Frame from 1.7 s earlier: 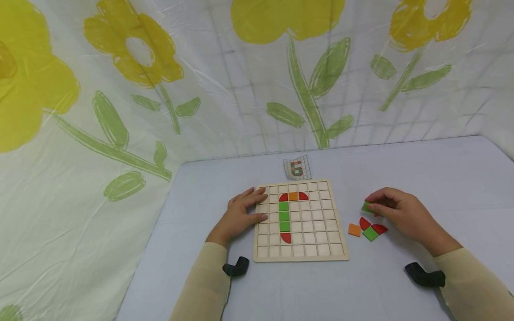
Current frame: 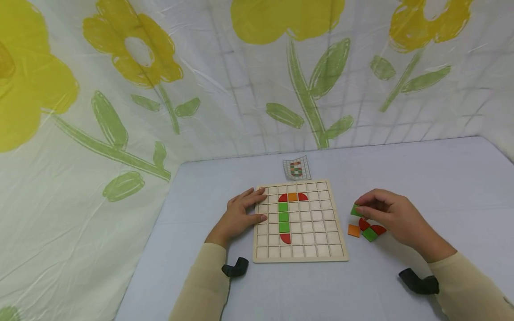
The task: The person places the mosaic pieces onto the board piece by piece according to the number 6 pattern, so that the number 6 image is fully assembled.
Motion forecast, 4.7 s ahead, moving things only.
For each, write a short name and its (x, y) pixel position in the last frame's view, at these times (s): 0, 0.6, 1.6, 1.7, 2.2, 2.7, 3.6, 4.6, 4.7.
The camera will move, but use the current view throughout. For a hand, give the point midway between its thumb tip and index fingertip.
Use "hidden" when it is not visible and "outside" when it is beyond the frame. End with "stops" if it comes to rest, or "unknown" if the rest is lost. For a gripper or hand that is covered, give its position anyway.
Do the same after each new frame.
green square tile: (356, 210) (345, 217) (317, 210) (314, 209) (301, 206) (295, 208) (295, 216) stops
right hand: (355, 209) (343, 215) (314, 209) (312, 208) (299, 204) (294, 206) (295, 211) (293, 204) (294, 202)

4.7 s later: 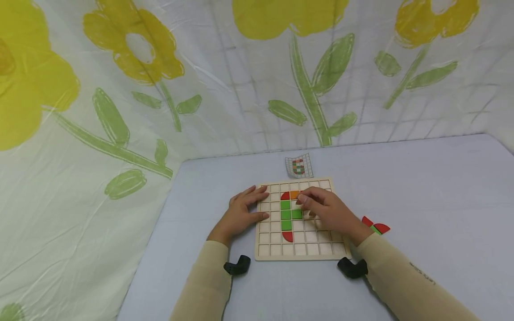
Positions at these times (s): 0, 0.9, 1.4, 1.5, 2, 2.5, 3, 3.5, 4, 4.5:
right hand: (296, 201) (311, 178) (325, 172) (328, 171) (344, 172) (357, 178) (361, 189) (355, 208) (357, 219) (357, 219)

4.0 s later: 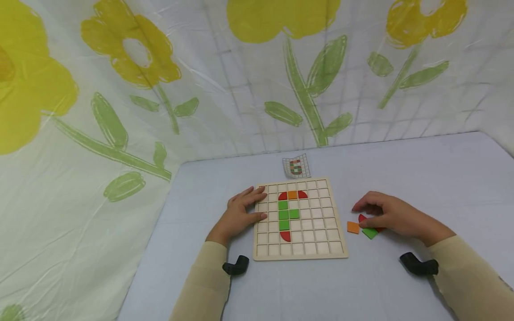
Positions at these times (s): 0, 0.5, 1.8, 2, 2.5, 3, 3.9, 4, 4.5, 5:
red quarter-circle tile: (363, 219) (361, 217) (363, 214) (364, 214) (364, 211) (363, 207) (353, 206) (352, 206) (348, 205) (339, 208)
right hand: (353, 217) (354, 217) (358, 216) (358, 217) (357, 214) (355, 211) (350, 205) (349, 205) (345, 205) (336, 207)

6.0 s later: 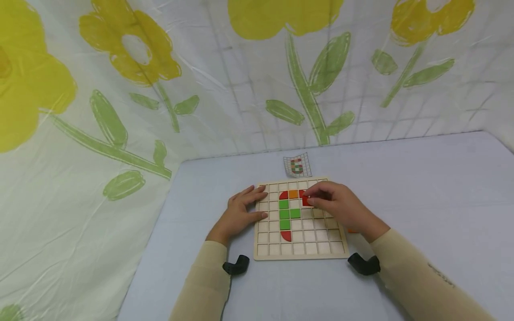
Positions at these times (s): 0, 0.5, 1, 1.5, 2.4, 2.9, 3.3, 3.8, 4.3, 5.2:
red quarter-circle tile: (307, 202) (306, 209) (306, 213) stops
right hand: (304, 200) (303, 208) (302, 211) (303, 210) (302, 206) (307, 192) (315, 183) (320, 179) (326, 174) (353, 184)

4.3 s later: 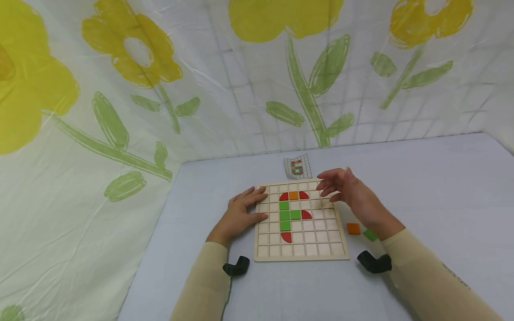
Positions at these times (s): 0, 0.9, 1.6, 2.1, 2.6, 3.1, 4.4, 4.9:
green square tile: (370, 235) (370, 235) (370, 235) (372, 233) (368, 227) (367, 225) (360, 216) (356, 213)
right hand: (326, 175) (353, 185) (358, 210) (364, 224) (367, 227) (365, 226) (355, 216) (352, 213)

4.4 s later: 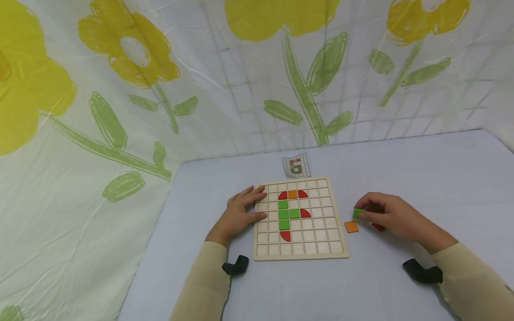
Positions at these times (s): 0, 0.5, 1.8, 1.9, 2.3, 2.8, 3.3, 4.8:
green square tile: (358, 214) (354, 212) (345, 216) (345, 216) (342, 211) (322, 211) (307, 206) (306, 224)
right hand: (354, 215) (351, 211) (341, 215) (341, 215) (338, 209) (319, 210) (305, 205) (303, 221)

